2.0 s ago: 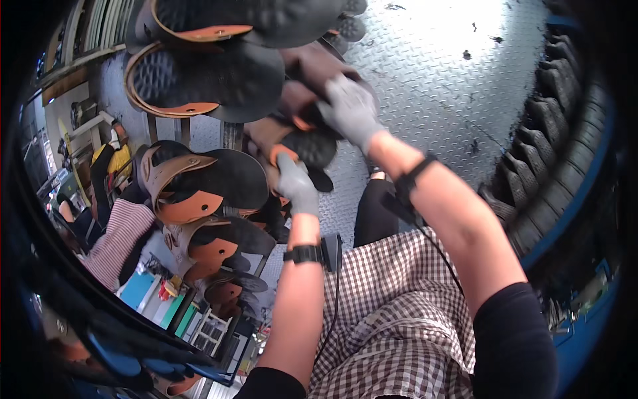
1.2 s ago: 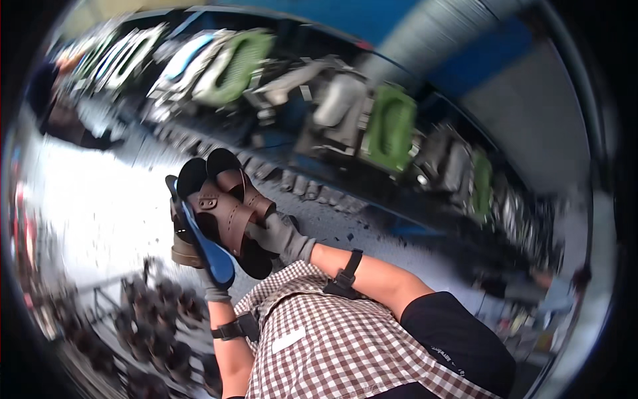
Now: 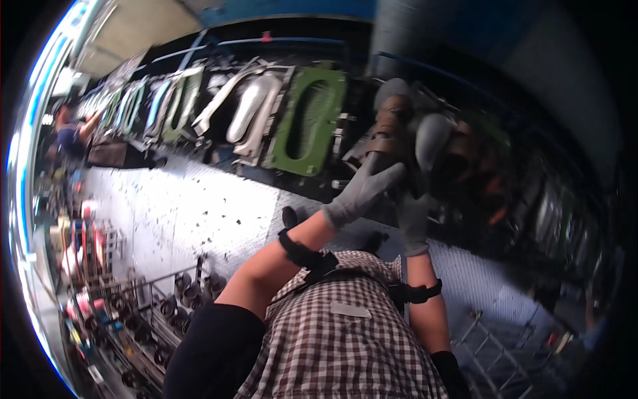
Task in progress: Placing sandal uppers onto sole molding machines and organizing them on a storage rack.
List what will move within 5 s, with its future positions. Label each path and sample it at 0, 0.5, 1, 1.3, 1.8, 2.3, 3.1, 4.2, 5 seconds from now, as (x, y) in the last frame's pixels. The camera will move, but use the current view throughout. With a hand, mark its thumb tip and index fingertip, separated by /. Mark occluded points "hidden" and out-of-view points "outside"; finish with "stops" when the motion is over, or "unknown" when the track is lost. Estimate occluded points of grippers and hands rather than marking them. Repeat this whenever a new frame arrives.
tan sandal upper with blue insole: (389, 128) (284, 91) (242, 115) (247, 120) (260, 109) (247, 96) (430, 148) stops
tan sandal upper with blue insole: (459, 158) (459, 158) (459, 158) (459, 158) (459, 158) (462, 158) (423, 139) (433, 153) (433, 150)
dark brown sandal upper with blue insole: (482, 180) (482, 180) (482, 180) (482, 180) (482, 180) (482, 180) (482, 180) (482, 180) (558, 215)
left hand: (398, 169)/(394, 146) (259, 105)/(263, 110) (231, 139)/(235, 127) (242, 110)/(247, 108) (264, 96)/(267, 85) (273, 113)/(270, 94) (410, 184)/(407, 170) (433, 157)/(412, 134) (552, 229)/(552, 206)
right hand: (396, 183)/(403, 169) (293, 108)/(304, 100) (230, 146)/(233, 133) (257, 129)/(271, 115) (268, 119)/(278, 100) (439, 178)/(463, 194) (418, 162)/(422, 152) (460, 182)/(469, 166) (552, 247)/(558, 238)

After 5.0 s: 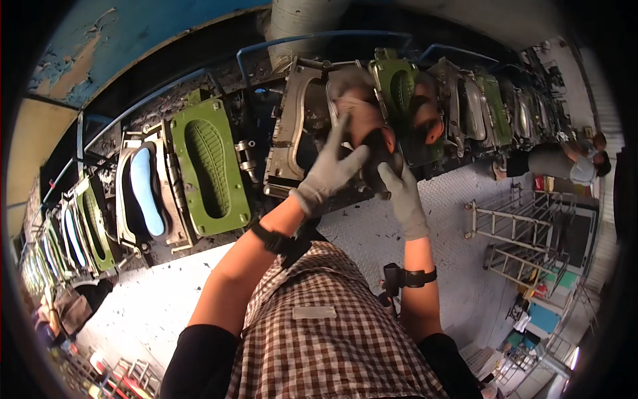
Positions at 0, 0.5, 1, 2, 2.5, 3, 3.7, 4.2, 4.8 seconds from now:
dark brown sandal upper with blue insole: (361, 122) (383, 78) (341, 139) (358, 117) (367, 117) stops
dark brown sandal upper with blue insole: (427, 118) (427, 118) (427, 118) (427, 118) (478, 106) (498, 92) (473, 127) (480, 112) (492, 117)
left hand: (360, 147)/(346, 114) (334, 121)/(335, 124) (335, 120)/(319, 114) (365, 135)/(345, 113) (472, 129)/(458, 106) (470, 124)/(461, 118) (467, 118)/(458, 116) (464, 102)/(446, 93) (504, 142)/(510, 129)
right hand: (388, 165)/(399, 144) (390, 109)/(393, 96) (360, 151)/(360, 134) (414, 137)/(418, 115) (478, 138)/(477, 134) (488, 105)/(488, 98) (462, 131)/(462, 121) (471, 112)/(471, 98) (510, 211)/(513, 206)

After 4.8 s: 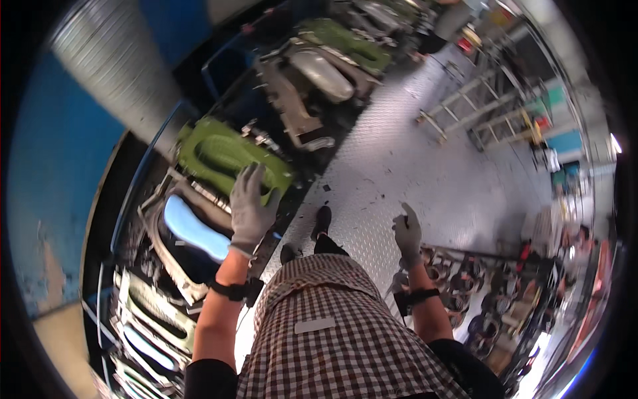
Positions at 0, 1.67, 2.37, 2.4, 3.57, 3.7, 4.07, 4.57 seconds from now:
tan sandal upper with blue insole: hidden (470, 344) (477, 276) (472, 264) (355, 60) (365, 56) (371, 49) hidden
tan sandal upper with blue insole: hidden (456, 363) (456, 301) (451, 292) (366, 75) (372, 73) (375, 64) (381, 65)
dark brown sandal upper with blue insole: hidden (424, 386) (439, 340) (442, 335) (464, 157) (459, 158) (452, 147) (424, 174)
dark brown sandal upper with blue insole: hidden outside (441, 360) (448, 353) (474, 169) (470, 171) (462, 157) (434, 184)
left hand: (273, 190)/(260, 164) (463, 362)/(469, 354) (447, 298)/(468, 285) (445, 286)/(466, 271) (364, 59)/(363, 62) (369, 58)/(367, 61) (384, 50)/(381, 53) (403, 60)/(400, 65)
right hand: (398, 218)/(401, 203) (429, 394)/(427, 398) (426, 357)/(436, 359) (430, 352)/(440, 352) (460, 163)/(461, 157) (452, 157)/(452, 156) (454, 146)/(452, 144) (422, 172)/(420, 172)

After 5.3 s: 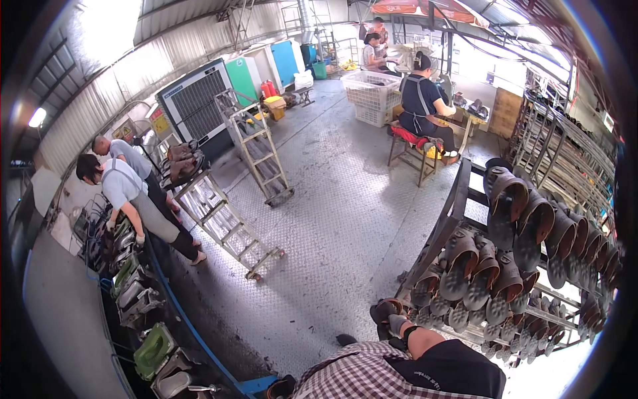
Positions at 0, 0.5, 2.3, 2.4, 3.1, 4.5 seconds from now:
tan sandal upper with blue insole: (281, 387) (278, 388) (278, 386) (278, 385) (276, 368) (155, 339)
dark brown sandal upper with blue insole: (383, 317) (377, 320) (365, 315) (363, 315) (362, 300) (185, 283)
dark brown sandal upper with blue insole: (395, 307) (392, 313) (382, 307) (380, 307) (371, 289) (177, 265)
left hand: (265, 357)/(270, 356) (265, 358)/(272, 358) (271, 349)/(281, 351) (270, 349)/(281, 351) (272, 370)/(283, 372) (155, 348)/(154, 353)
right hand: (385, 321)/(385, 323) (383, 322)/(381, 322) (373, 316)/(371, 320) (372, 315)/(370, 319) (364, 305)/(361, 305) (189, 273)/(189, 270)

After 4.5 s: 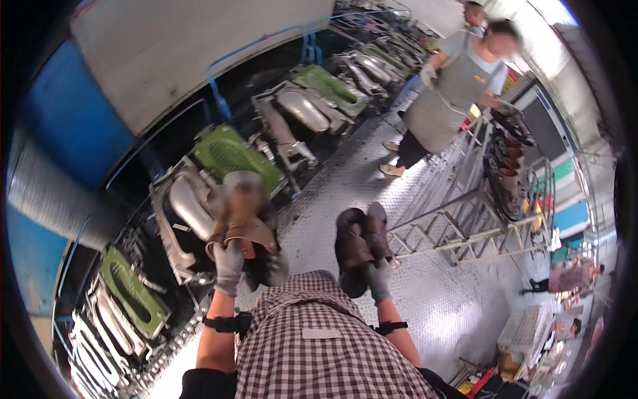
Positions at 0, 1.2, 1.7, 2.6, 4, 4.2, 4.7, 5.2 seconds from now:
tan sandal upper with blue insole: (223, 227) (250, 154) (253, 146) (283, 125) (328, 97) (339, 87) (353, 73) (311, 78)
tan sandal upper with blue insole: (251, 227) (269, 167) (271, 164) (301, 142) (343, 100) (353, 87) (367, 63) (367, 63)
dark brown sandal upper with blue insole: (352, 249) (367, 208) (381, 218) (456, 163) (406, 151) (404, 115) (385, 66) (385, 66)
dark brown sandal upper with blue insole: (377, 233) (389, 201) (403, 216) (468, 151) (418, 138) (416, 102) (394, 64) (394, 64)
left hand: (235, 235)/(228, 225) (252, 165)/(249, 171) (260, 168)/(250, 168) (292, 138)/(293, 143) (337, 98)/(328, 92) (350, 84)/(342, 80) (368, 70)/(363, 74) (266, 116)/(256, 123)
right hand: (367, 260)/(372, 253) (381, 213)/(383, 219) (394, 221)/(394, 224) (467, 158)/(469, 161) (419, 146)/(419, 149) (417, 111)/(418, 114) (389, 75)/(389, 70) (335, 85)/(329, 85)

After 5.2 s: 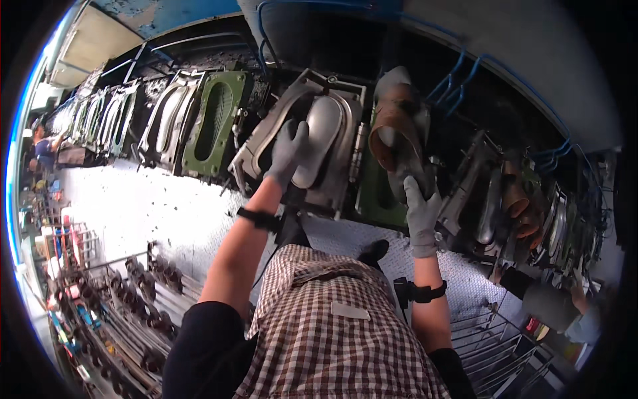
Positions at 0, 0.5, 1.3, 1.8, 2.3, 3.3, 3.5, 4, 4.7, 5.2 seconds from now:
tan sandal upper with blue insole: (399, 135) (309, 114) (312, 157) (313, 142) (331, 140) stops
tan sandal upper with blue insole: (514, 195) (514, 195) (514, 195) (514, 195) (509, 201) (483, 217) (478, 215) (495, 206) (507, 211) (507, 211)
dark brown sandal upper with blue insole: (525, 221) (525, 221) (525, 221) (525, 221) (525, 221) (525, 221) (525, 221) (525, 221) (563, 235) (567, 238)
left hand: (306, 125)/(300, 120) (290, 139)/(306, 149) (319, 138)/(316, 118) (307, 148)/(299, 131) (480, 207)/(467, 184) (474, 205)/(466, 203) (483, 203)/(477, 202) (488, 198)/(469, 175) (556, 235)/(560, 217) (548, 211)/(542, 213)
right hand: (409, 179)/(411, 168) (309, 155)/(309, 143) (320, 170)/(337, 160) (389, 169)/(402, 157) (498, 223)/(500, 220) (486, 227)/(492, 215) (476, 223)/(481, 213) (500, 220)/(504, 205) (570, 252)/(575, 251) (566, 249)/(566, 244)

